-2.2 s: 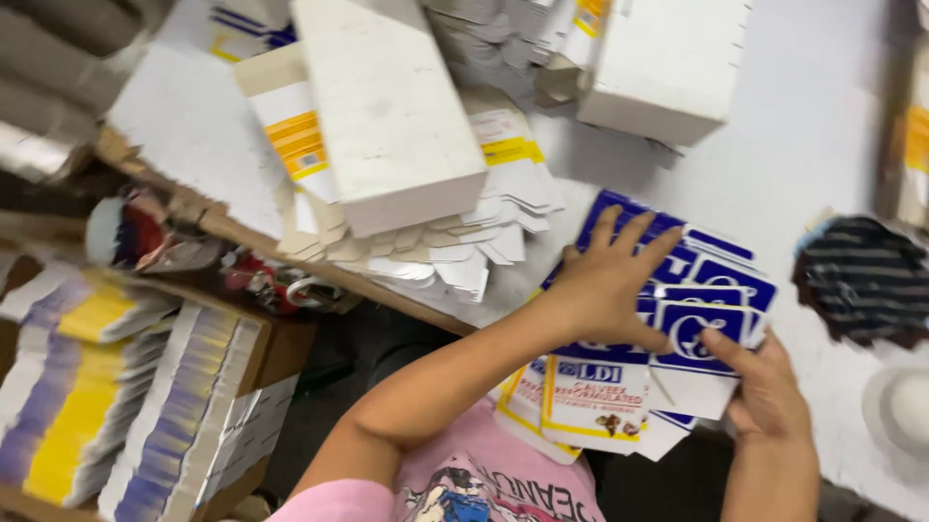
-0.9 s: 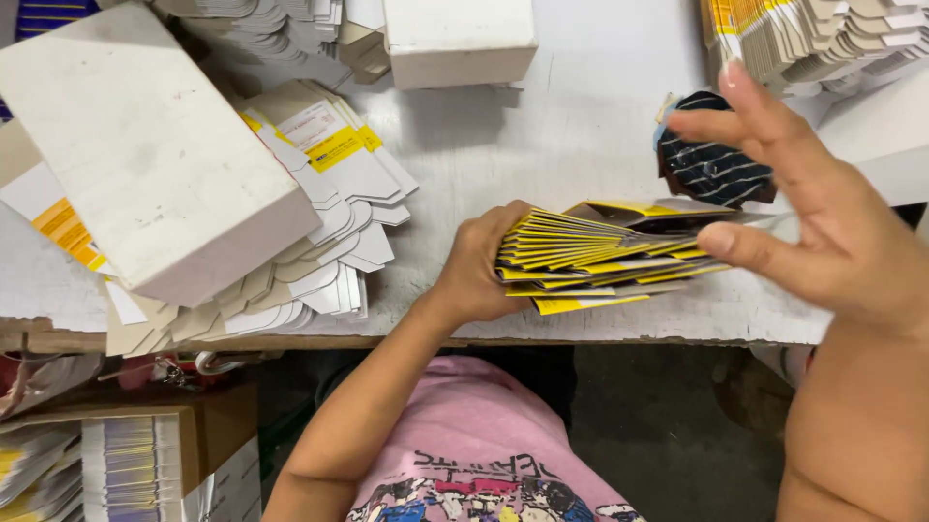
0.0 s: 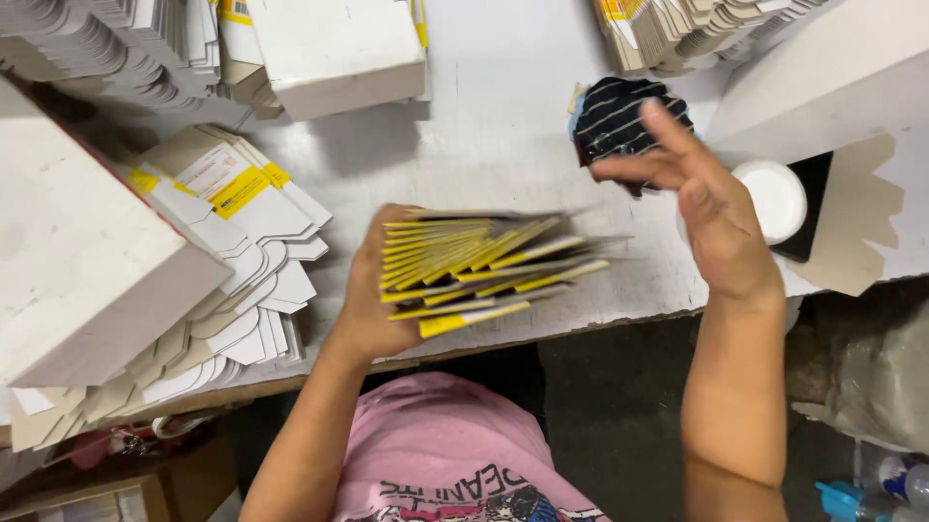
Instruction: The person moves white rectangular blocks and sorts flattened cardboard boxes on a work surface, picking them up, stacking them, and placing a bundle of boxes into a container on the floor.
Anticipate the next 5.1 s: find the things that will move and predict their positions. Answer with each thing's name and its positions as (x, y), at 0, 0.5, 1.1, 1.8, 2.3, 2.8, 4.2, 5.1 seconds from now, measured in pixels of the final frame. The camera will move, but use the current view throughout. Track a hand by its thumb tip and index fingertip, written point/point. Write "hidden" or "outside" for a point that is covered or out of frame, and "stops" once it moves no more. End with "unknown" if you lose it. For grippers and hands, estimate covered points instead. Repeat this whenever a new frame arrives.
bundle of blue and yellow folded cartons: (486, 268) (549, 275) (521, 239) (534, 283) (568, 217) (583, 179) (484, 271) (510, 319)
left hand: (471, 300)/(449, 222) (509, 334)/(493, 193) (516, 355)/(415, 196) (518, 322)/(428, 210) (514, 275)/(465, 180) (572, 250)/(506, 180) (507, 261)/(458, 191) (513, 351)/(512, 239)
right hand: (692, 189)/(646, 112) (652, 185)/(661, 137) (578, 274)/(646, 196) (611, 238)/(619, 206) (658, 244)/(623, 206) unknown

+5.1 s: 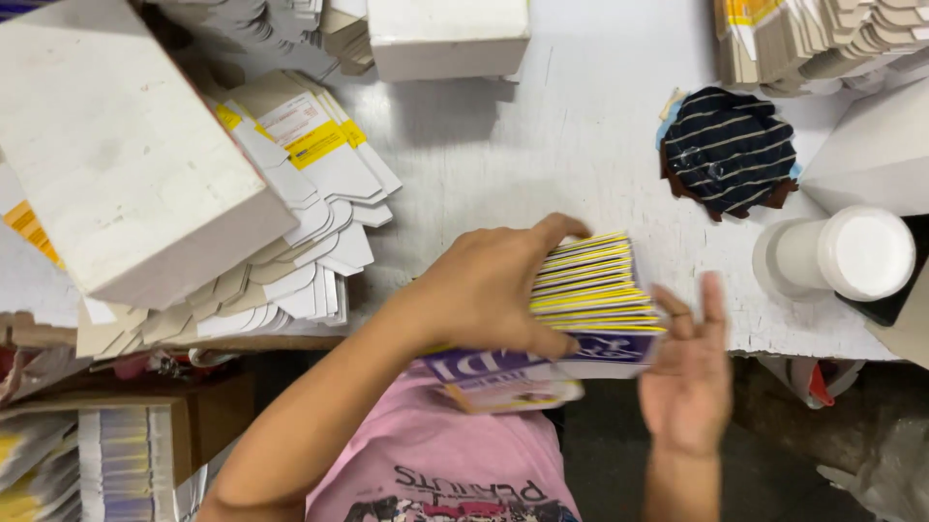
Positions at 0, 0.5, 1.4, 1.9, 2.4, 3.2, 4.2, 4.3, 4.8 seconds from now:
bundle of blue and yellow folded cartons: (559, 312) (609, 265) (705, 234) (675, 227) (672, 237) (656, 202) (672, 277) (650, 263) (619, 253)
left hand: (559, 346)/(571, 230) (579, 329)/(516, 183) (492, 252)/(540, 138) (655, 306)/(584, 125) (688, 292)/(799, 161) (723, 260)/(746, 203) (609, 344)/(560, 208) (596, 321)/(547, 208) (565, 346)/(511, 239)
right hand: (683, 336)/(707, 268) (699, 248)/(691, 205) (678, 272)/(684, 242) (676, 321)/(675, 291) (695, 321)/(685, 289) (706, 332)/(686, 298) (692, 245)/(653, 207) (713, 239)/(674, 204) (667, 230)/(646, 197)

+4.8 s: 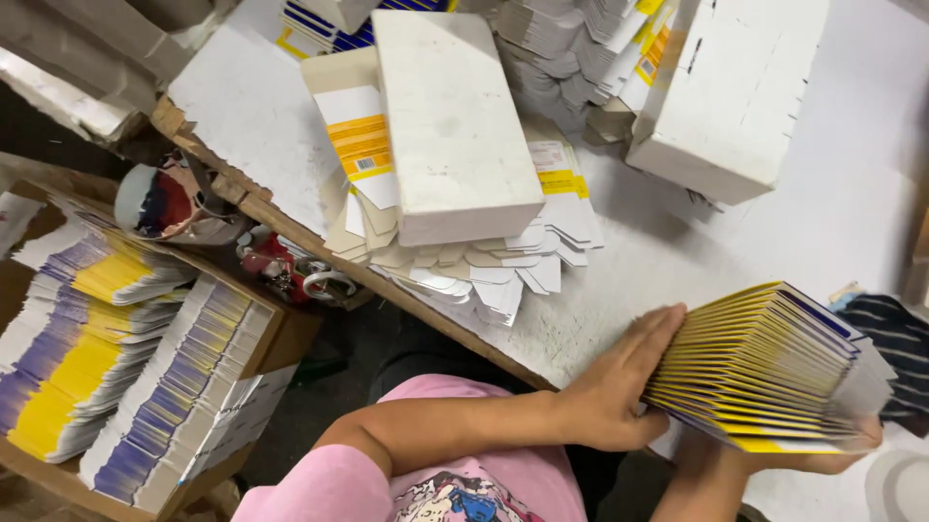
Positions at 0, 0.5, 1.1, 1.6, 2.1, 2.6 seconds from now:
bundle of blue and yellow folded cartons: (758, 370) (767, 354) (660, 332) (658, 361) (660, 371) (766, 296)
left hand: (667, 429)/(668, 315) (699, 385)/(695, 297) (680, 318)/(654, 283) (652, 322)/(651, 269) (646, 318)/(654, 271) (768, 306)/(794, 258)
right hand: (812, 370)/(792, 334) (829, 421)/(816, 382) (735, 290)/(753, 258) (705, 368)/(777, 340) (719, 387)/(772, 338) (805, 303)/(911, 281)

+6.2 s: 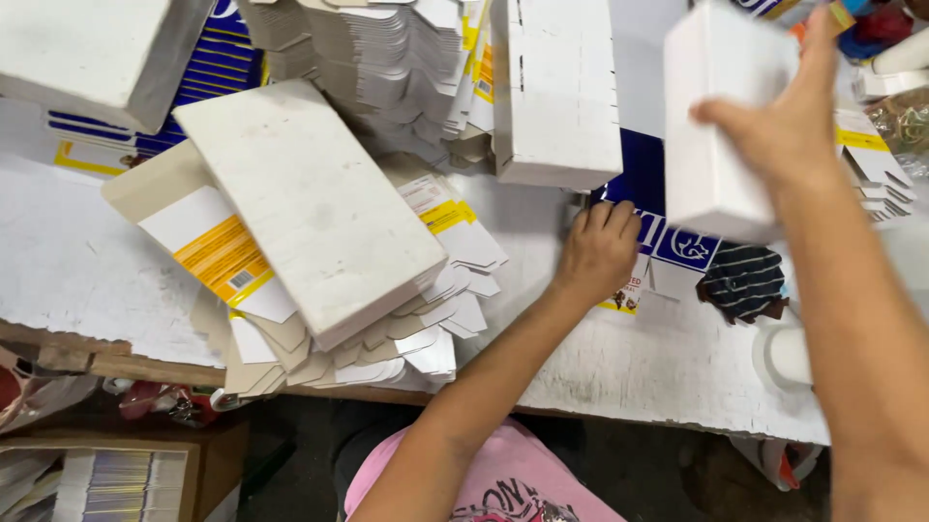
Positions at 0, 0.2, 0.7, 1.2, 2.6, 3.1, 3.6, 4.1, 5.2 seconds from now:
bundle of blue and yellow folded cartons: (650, 218) (634, 227) (602, 239) stops
white rectangular block: (733, 123) (699, 187) (703, 215) (664, 189) stops
bundle of flattened yellow and white boxes: hidden hidden (406, 12) hidden (642, 375) (565, 398) (336, 436) outside outside
left hand: (631, 244)/(633, 220) (624, 238)/(632, 220) (583, 266)/(558, 191) unknown
right hand: (692, 117)/(823, 1) (670, 172)/(781, 101) (662, 216)/(745, 162) (544, 8)/outside unknown

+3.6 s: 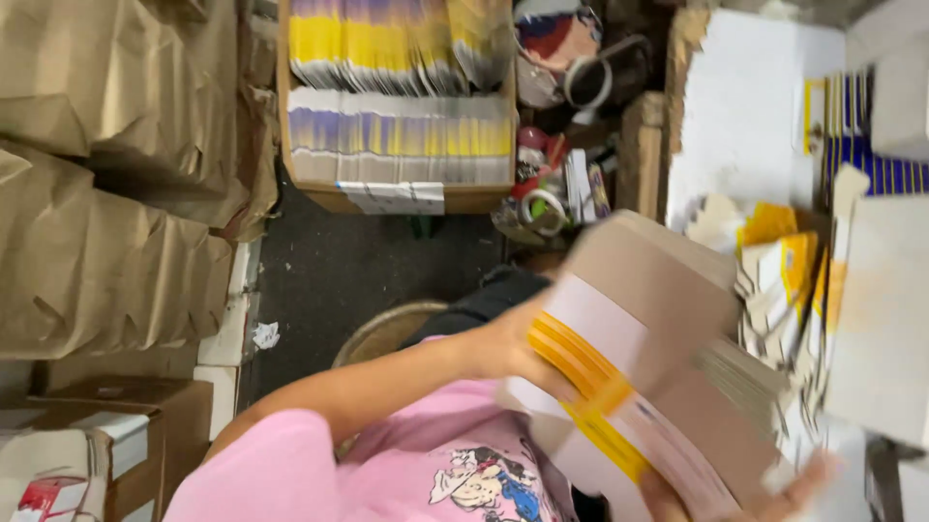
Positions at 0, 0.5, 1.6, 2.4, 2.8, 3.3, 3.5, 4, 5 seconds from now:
large scuffed white rectangular block: (885, 312) (885, 312) (885, 312) (885, 312) (885, 312) (885, 312) (885, 312) (866, 350) outside
bundle of flattened yellow and white boxes: (646, 370) (480, 149) (372, 27) outside outside outside stops
pile of unfolded carton blanks: (777, 290) (777, 290) (777, 290) (777, 290) (777, 290) (777, 290) (777, 290) (777, 290) (671, 347)
left hand: (562, 400)/(597, 322) (408, 184)/(354, 101) (359, 49)/outside outside outside outside (628, 38)/outside outside (701, 350)/(731, 340)
right hand: (638, 459)/(710, 401) (514, 209)/(598, 105) (601, 295)/(649, 243) (547, 333)/(566, 297) (510, 324)/(518, 287) (504, 296)/(519, 258) (548, 335)/(565, 296) (829, 406)/outside outside

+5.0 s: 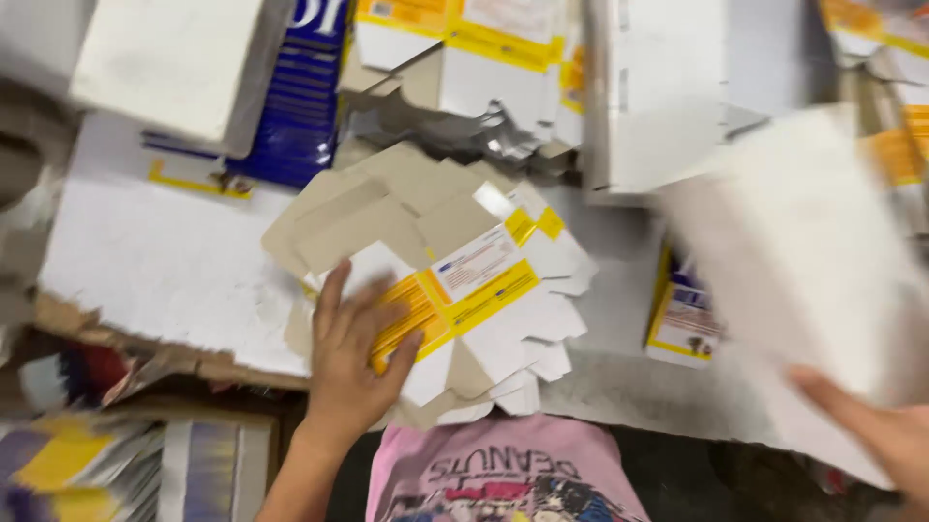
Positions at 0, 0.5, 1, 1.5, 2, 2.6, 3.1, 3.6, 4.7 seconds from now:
large scuffed white rectangular block: (806, 276) (811, 236) (819, 248) stops
pile of unfolded carton blanks: (436, 283) (425, 289) (398, 304) (383, 314) (363, 317) (515, 403) (501, 390) (511, 375) (532, 411)
left hand: (411, 337)/(398, 312) (409, 342)/(289, 271) (394, 351)/(337, 281) (344, 329)/(335, 289) (375, 408)/(351, 341) (454, 442)/(423, 273) (376, 313)/(463, 276) (409, 362)/(428, 270) (411, 413)/(444, 310)
right hand: (797, 362)/(848, 335) (779, 285)/(819, 282) (557, 318)/(577, 255) (473, 328)/(516, 252) (487, 377)/(524, 271) (713, 466)/(640, 295) (661, 298)/(580, 246) (690, 334)/(615, 280) (719, 398)/(660, 304)

